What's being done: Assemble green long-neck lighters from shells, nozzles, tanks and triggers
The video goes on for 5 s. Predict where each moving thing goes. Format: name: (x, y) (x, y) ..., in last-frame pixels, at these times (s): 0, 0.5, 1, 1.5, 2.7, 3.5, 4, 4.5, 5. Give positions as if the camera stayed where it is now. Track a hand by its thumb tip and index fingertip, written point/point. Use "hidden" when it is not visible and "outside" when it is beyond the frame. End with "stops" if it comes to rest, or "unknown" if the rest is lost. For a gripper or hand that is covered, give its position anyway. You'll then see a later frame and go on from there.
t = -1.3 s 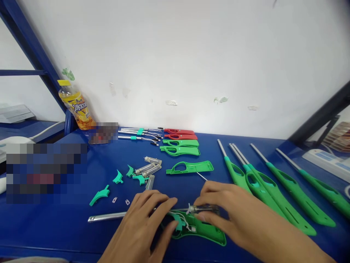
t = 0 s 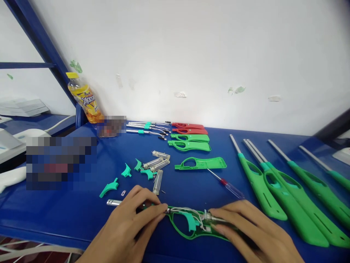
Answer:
green lighter body with metal nozzle and trigger: (198, 226) (199, 226) (199, 226) (201, 226) (202, 225) hidden hidden (206, 224) (204, 224)
left hand: (156, 208)/(171, 207) (156, 210)/(176, 211) (162, 210)/(176, 211) (178, 209)/(191, 213) (188, 224)/(195, 217) unknown

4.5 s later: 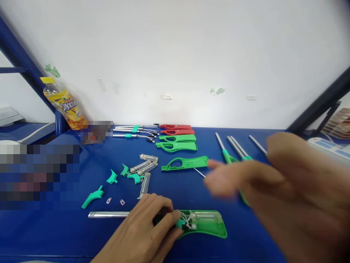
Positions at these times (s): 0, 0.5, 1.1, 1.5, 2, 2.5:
green cover half-shell: (186, 164) (185, 164) (185, 150) (182, 168) (187, 192) (190, 220)
left hand: (175, 222)/(181, 217) (173, 224)/(181, 216) (171, 223)/(179, 218) (139, 197)/(155, 174) (131, 204)/(154, 184) (144, 219)/(162, 216)
right hand: (236, 176)/(217, 177) (206, 169)/(194, 158) (204, 156)/(199, 154) (207, 168)/(198, 161) (212, 189)/(203, 174) (214, 223)/(206, 223)

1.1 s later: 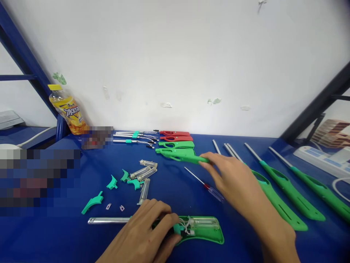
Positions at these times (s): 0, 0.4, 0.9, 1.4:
green cover half-shell: (185, 156) (182, 174) (188, 197) (190, 226)
left hand: (171, 229)/(179, 223) (141, 201)/(157, 179) (132, 208)/(155, 189) (144, 225)/(161, 222)
right hand: (203, 162)/(198, 160) (206, 174)/(197, 167) (210, 194)/(201, 180) (212, 229)/(205, 229)

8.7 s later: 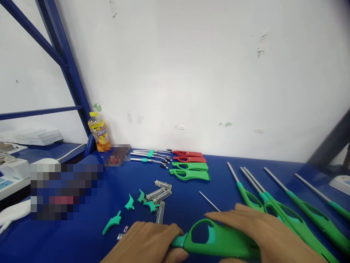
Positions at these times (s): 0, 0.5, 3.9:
right hand: (222, 256)/(211, 216) (213, 251)/(202, 219) unknown

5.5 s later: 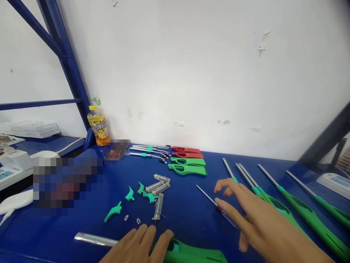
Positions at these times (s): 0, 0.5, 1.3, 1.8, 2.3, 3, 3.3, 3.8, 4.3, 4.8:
green cover half-shell: hidden hidden (183, 240) (183, 240) (183, 240) (183, 240) (183, 240) (183, 240) (183, 240) (191, 238)
screwdriver with red and clear handle: (219, 207) (216, 205) (209, 199) (210, 195) (203, 208) (190, 217) (191, 218) (213, 200) (230, 197) (247, 204)
tiny screw: (164, 217) (164, 217) hidden hidden (168, 191) (167, 188) (168, 189) (172, 191) (189, 211) (203, 221)
right hand: (221, 204)/(213, 188) (221, 206)/(221, 212) (211, 200)/(215, 211) (211, 197)/(214, 208) (205, 211)/(207, 222) (198, 229)/(193, 231) (197, 229)/(193, 232) (208, 201)/(200, 200) (218, 194)/(226, 193) (241, 189)/(223, 178)

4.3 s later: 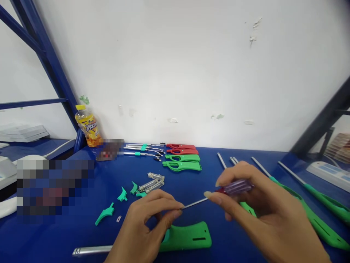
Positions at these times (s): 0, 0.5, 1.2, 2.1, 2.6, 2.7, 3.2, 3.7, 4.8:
green lighter body with metal nozzle and trigger: (177, 240) (182, 237) (181, 240) (174, 230) stops
green cover half-shell: (178, 237) (185, 235) (183, 238) (175, 226) stops
screwdriver with red and clear handle: (219, 193) (228, 200) (221, 209) (207, 201) (208, 199) (207, 198) (209, 202) (205, 200) (207, 199)
tiny screw: (181, 209) (193, 217) hidden hidden hidden hidden hidden hidden hidden
left hand: (181, 207)/(188, 210) (199, 218)/(204, 210) (203, 235)/(207, 223) (187, 233)/(196, 221) stops
right hand: (208, 191)/(216, 189) (229, 184)/(211, 174) (217, 198)/(194, 180) (207, 188)/(191, 186) (205, 188)/(195, 188) (210, 186)/(192, 179) (203, 192)/(193, 188) (205, 190)/(193, 191) (206, 190)/(197, 193)

